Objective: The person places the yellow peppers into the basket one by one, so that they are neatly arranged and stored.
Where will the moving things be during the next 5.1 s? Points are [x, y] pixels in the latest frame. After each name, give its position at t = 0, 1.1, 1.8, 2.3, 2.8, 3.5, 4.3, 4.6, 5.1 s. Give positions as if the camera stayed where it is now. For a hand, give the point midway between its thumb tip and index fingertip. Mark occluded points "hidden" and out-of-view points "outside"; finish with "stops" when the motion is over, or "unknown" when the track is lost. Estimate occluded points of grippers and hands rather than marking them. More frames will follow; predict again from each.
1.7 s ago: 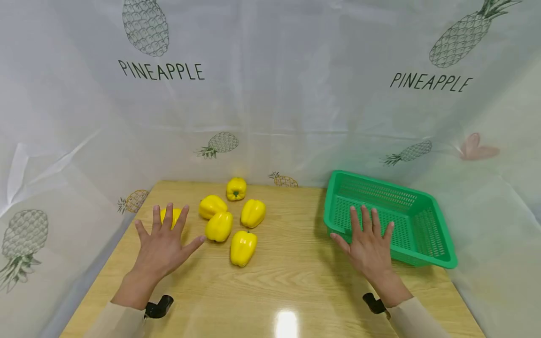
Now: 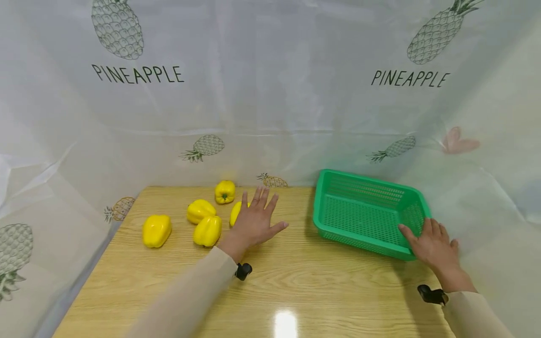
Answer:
green plastic basket: [371, 215] [308, 222] [306, 223] [306, 223] [304, 223] [307, 224] stops
left hand: [283, 210] [271, 239] unknown
right hand: [424, 223] [362, 225] [364, 232] [363, 234] [363, 233] [366, 234] [368, 227] stops

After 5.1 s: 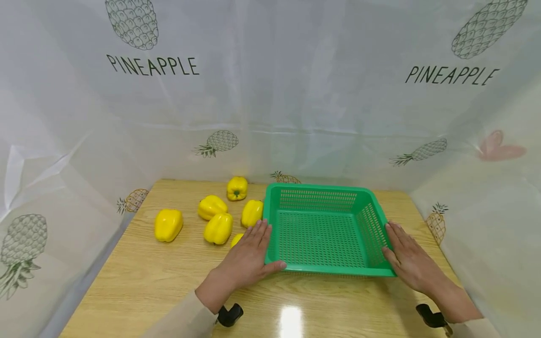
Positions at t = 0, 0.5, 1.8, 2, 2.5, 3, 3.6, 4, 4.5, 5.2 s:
yellow bell pepper: [168, 224] [168, 224] [168, 224] [168, 224] [170, 226] [174, 224] [185, 216] [203, 210] [226, 207] [284, 197]

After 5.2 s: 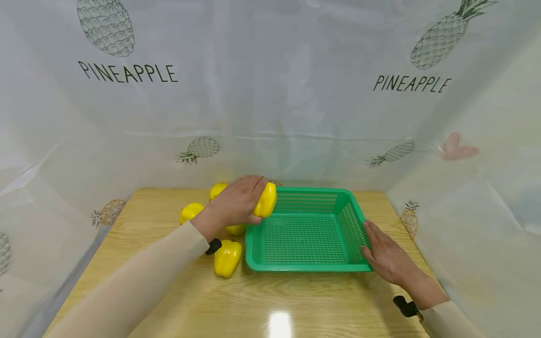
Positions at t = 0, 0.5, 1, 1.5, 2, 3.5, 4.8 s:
yellow bell pepper: [265, 200] [282, 204] [283, 206] [285, 210] [301, 208] [328, 219] [325, 219]
left hand: [265, 201] [284, 204] [284, 209] [286, 213] [301, 211] [330, 222] [327, 223]

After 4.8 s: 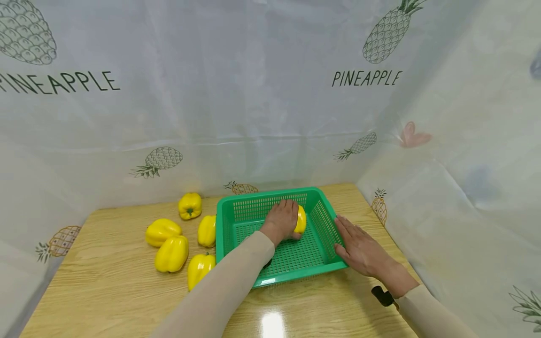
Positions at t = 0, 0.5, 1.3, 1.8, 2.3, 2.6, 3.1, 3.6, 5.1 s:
yellow bell pepper: [200, 270] [200, 270] [200, 270] [200, 270] [200, 270] [200, 270] [194, 280] [197, 279] [177, 261]
left hand: [301, 223] [301, 223] [298, 215] [277, 205] [213, 213] [188, 234] [203, 275] [204, 280] [183, 261]

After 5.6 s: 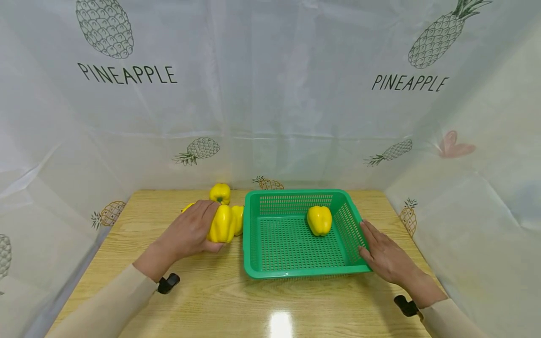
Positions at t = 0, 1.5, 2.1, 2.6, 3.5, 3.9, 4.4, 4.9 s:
yellow bell pepper: [222, 224] [288, 212] [303, 212] [301, 217] [304, 220] stops
left hand: [221, 228] [288, 214] [303, 214] [300, 220] [304, 222] [304, 223] [308, 220] [315, 221]

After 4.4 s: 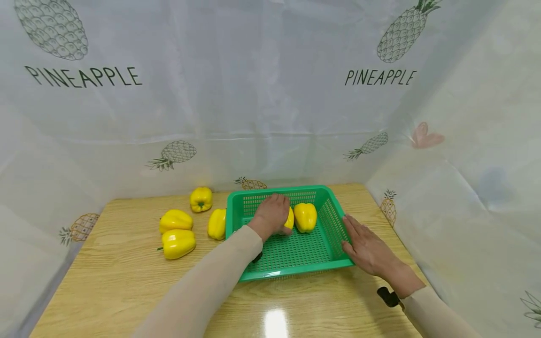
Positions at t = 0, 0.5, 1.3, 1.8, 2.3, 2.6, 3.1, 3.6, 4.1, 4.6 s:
yellow bell pepper: [217, 223] [217, 223] [217, 223] [217, 223] [217, 223] [217, 223] [218, 224] [218, 228] [210, 241] [211, 241]
left hand: [291, 218] [298, 219] [297, 216] [263, 198] [212, 200] [211, 215] [221, 225] [219, 229] [209, 245] [208, 244]

